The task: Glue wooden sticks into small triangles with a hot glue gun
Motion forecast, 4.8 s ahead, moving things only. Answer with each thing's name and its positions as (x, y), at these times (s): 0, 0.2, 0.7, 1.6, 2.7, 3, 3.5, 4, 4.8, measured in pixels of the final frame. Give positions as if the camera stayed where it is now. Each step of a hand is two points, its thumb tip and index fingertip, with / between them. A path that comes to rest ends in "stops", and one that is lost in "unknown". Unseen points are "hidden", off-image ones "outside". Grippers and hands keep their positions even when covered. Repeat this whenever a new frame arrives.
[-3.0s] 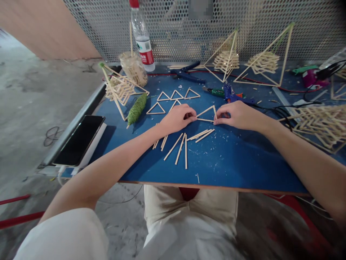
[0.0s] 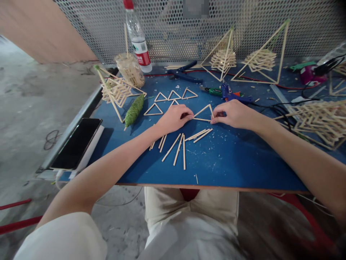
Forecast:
V-shaped pair of glued wooden sticks: (207, 107) (206, 107) (206, 107) (206, 107) (206, 107) (203, 105) (201, 113) stops
left hand: (193, 116)/(193, 118) (192, 115)/(193, 118) (192, 116)/(193, 118) (193, 116)/(193, 119) (193, 117)/(193, 119) (197, 111)/(196, 103) (199, 113)/(200, 112) stops
right hand: (208, 121)/(213, 123) (208, 122)/(214, 123) (208, 122)/(214, 123) (207, 122)/(215, 123) (207, 121)/(215, 121) (203, 115)/(205, 119) (201, 118)/(202, 121) (202, 116)/(200, 116) (203, 115)/(199, 118)

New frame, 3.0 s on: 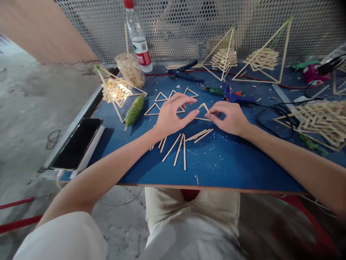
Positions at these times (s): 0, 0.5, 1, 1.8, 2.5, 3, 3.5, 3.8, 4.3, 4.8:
V-shaped pair of glued wooden sticks: (203, 105) (201, 114) (202, 114) (202, 114) (204, 111) (206, 111) (205, 111) (200, 105) (198, 107) (197, 108)
blue hot glue gun: (230, 95) (230, 95) (230, 95) (230, 95) (230, 95) (230, 95) (230, 95) (228, 95) (230, 91) (240, 102)
left hand: (197, 111)/(197, 103) (200, 113)/(201, 112) (200, 114)/(199, 113) (201, 114)/(201, 114) (202, 110)/(204, 110) (204, 110)/(204, 111) (204, 111)/(203, 110) (198, 103)/(198, 103) (196, 106)/(197, 107) (199, 109)/(198, 109)
right hand: (204, 115)/(206, 119) (202, 118)/(203, 121) (203, 116)/(201, 117) (203, 116)/(200, 118) (205, 114)/(203, 116) (207, 114)/(205, 117) (206, 114)/(204, 117) (222, 100)/(218, 93) (234, 96)/(234, 86) (234, 114)/(239, 109)

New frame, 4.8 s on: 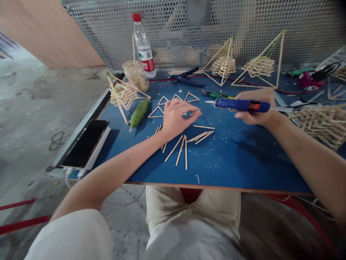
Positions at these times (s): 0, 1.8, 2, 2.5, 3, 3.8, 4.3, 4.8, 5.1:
V-shaped pair of glued wooden sticks: (198, 111) (197, 108) (197, 108) (200, 109) (201, 111) (213, 102) (207, 111) (206, 112) (206, 113)
blue hot glue gun: (238, 105) (239, 92) (227, 97) (224, 104) stops
left hand: (200, 112)/(199, 112) (198, 109)/(197, 110) (197, 108)/(197, 109) (201, 110)/(200, 110) (201, 113)/(201, 107) (192, 100)/(191, 105) (195, 116)/(194, 118) (192, 118)/(192, 121) (194, 126)/(193, 125)
right hand: (232, 117)/(237, 112) (228, 101)/(241, 104) (229, 104)/(231, 97) (214, 111)/(212, 107) (205, 120)/(205, 123) (216, 114)/(217, 118) (212, 121)/(211, 124) (212, 122)/(212, 126) (212, 123)/(213, 126)

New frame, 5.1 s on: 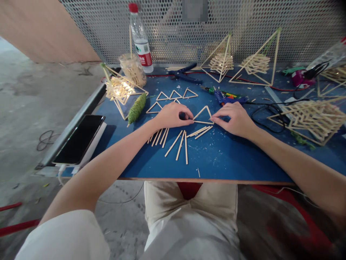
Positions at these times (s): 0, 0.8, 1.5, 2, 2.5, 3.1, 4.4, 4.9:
left hand: (193, 121)/(192, 120) (193, 121)/(192, 121) (193, 120)/(193, 122) (193, 119)/(193, 121) (193, 119)/(193, 120) (193, 119)/(193, 120) (189, 80)/(184, 80) (163, 73)/(165, 84)

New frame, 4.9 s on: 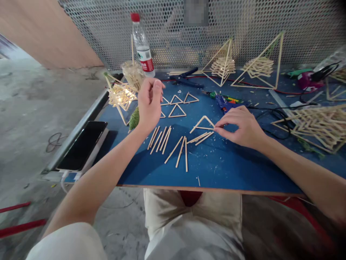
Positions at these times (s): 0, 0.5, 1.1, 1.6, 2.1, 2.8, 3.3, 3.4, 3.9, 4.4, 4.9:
left hand: (162, 81)/(165, 91) (197, 110)/(191, 113) (207, 127)/(205, 125) (207, 125)/(205, 123) (205, 121)/(204, 119) (208, 127)/(207, 126) stops
right hand: (213, 127)/(217, 131) (213, 129)/(217, 133) (211, 129)/(214, 134) (214, 129)/(212, 129) (213, 131)/(205, 112) (214, 132)/(205, 116) (213, 133)/(202, 118) (212, 134)/(201, 118) (209, 142)/(201, 117) (216, 143)/(203, 117) (217, 143)/(202, 120)

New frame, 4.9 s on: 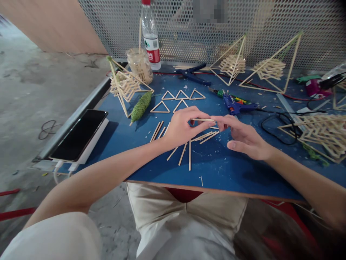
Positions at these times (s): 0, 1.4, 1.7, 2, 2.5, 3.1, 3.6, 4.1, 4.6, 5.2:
V-shaped pair of glued wooden sticks: (210, 120) (210, 120) (210, 119) (210, 118) (211, 118) (211, 118) (211, 120) (211, 125) (211, 131) (213, 125)
left hand: (216, 124)/(213, 123) (215, 123)/(212, 125) (214, 122)/(212, 125) (214, 121)/(212, 123) (215, 120)/(214, 122) (214, 119)/(213, 121) (217, 122)/(214, 124) (218, 127)/(215, 129) (221, 133)/(214, 135) (218, 126)/(216, 127)
right hand: (226, 143)/(212, 118) (223, 136)/(211, 115) (217, 139)/(210, 114) (215, 144)/(212, 113) (212, 156)/(216, 112) (209, 150)/(213, 111) (213, 144)/(210, 113) (221, 137)/(210, 125) (220, 136)/(208, 130) (223, 139)/(220, 106)

